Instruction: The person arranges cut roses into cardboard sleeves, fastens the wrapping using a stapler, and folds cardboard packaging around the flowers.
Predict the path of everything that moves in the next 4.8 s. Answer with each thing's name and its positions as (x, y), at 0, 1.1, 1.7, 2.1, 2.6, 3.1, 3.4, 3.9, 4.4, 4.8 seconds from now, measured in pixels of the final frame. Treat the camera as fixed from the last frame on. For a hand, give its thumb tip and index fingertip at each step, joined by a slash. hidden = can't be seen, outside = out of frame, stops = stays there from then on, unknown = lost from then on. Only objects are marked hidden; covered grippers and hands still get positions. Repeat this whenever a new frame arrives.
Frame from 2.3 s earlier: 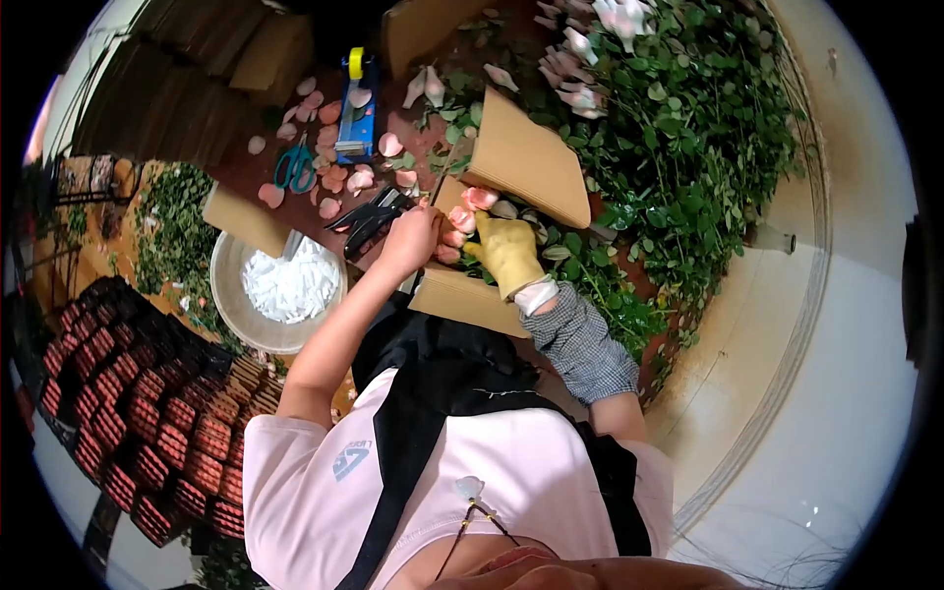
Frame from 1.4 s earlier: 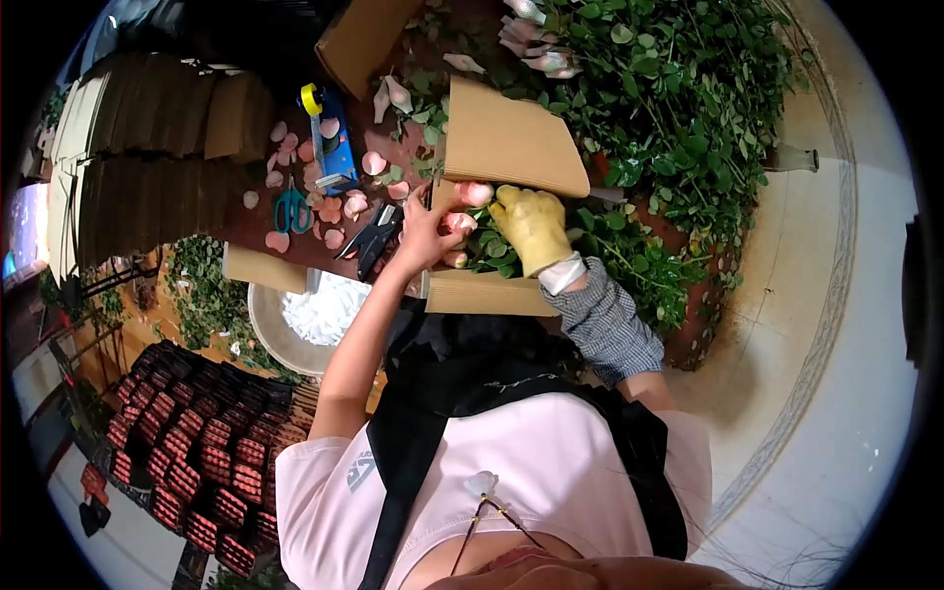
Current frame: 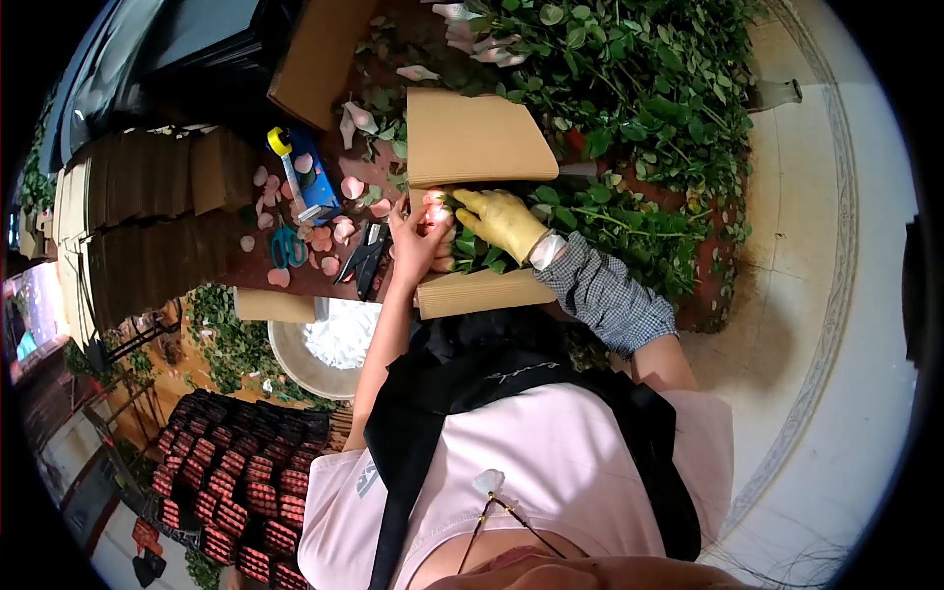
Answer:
large brown cardboard sheet: (475, 140) (486, 151) (511, 257) (493, 279) (493, 272) (492, 274) (493, 278) (486, 295) (480, 259) (497, 241)
small cardboard insert: hidden hidden hidden hidden (214, 162) (319, 210) (444, 221) (435, 222) (426, 213) (435, 221)
left hand: (448, 222)/(432, 206) (462, 246)/(450, 235) (466, 250)/(456, 232) (352, 279)/(349, 265) (223, 181)/(202, 177) (315, 248)/(296, 205) (441, 228)/(427, 231) (492, 296)/(495, 291) (468, 258)/(449, 256) (468, 260)/(457, 255)
right hand: (460, 212)/(459, 192) (485, 204)/(478, 171) (581, 196)/(539, 164) (481, 253)/(457, 207) (480, 253)/(457, 205) (480, 249)/(458, 206) (483, 244)/(468, 208) (463, 258)/(447, 203) (465, 230)/(451, 204) (617, 95)/(609, 80)

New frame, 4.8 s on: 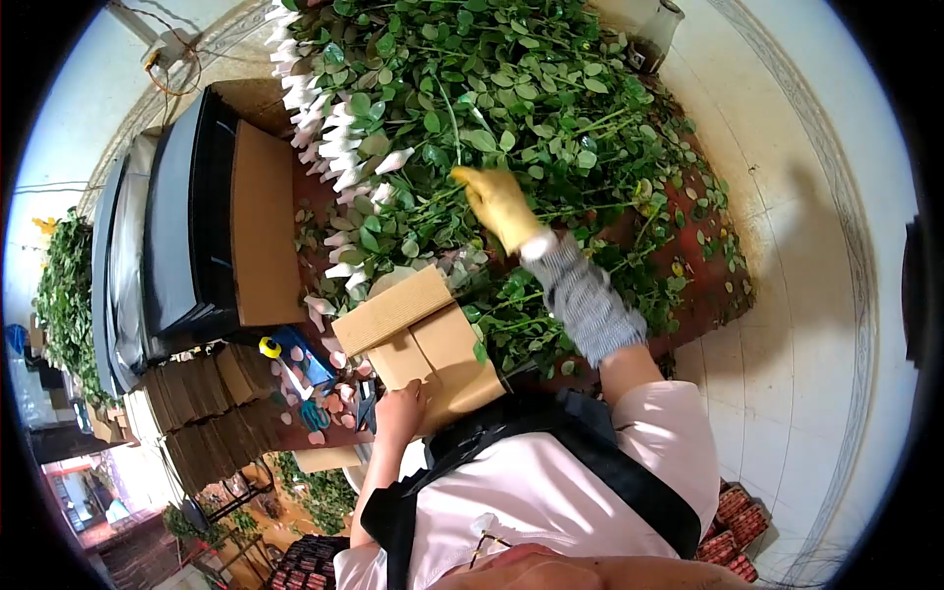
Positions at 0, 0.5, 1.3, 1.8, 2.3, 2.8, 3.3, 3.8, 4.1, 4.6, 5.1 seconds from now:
leafy rose with white bud sleeve: (465, 199) (456, 171) (465, 182) hidden hidden hidden hidden hidden hidden hidden hidden
leafy rose with white bud sleeve: hidden hidden (497, 155) (503, 154) (508, 335) (513, 346) stops
leafy rose with white bud sleeve: hidden hidden hidden hidden hidden (532, 292) (536, 254) (517, 310) (509, 351) (663, 289) hidden
left hand: (425, 391)/(419, 388) (421, 391)/(417, 387) (424, 387)/(417, 379) (430, 391)/(420, 370) (397, 370)/(406, 366) (425, 398)/(419, 379) stops
right hand: (467, 191)/(454, 182) (487, 159)/(473, 139) (492, 167)/(473, 154) (557, 166)/(541, 143) (559, 318)/(542, 313) (544, 310)/(540, 286) (573, 272)/(565, 263) (563, 316)/(555, 311) (536, 350)/(530, 342) (686, 302)/(685, 291) (491, 155)/(488, 134)

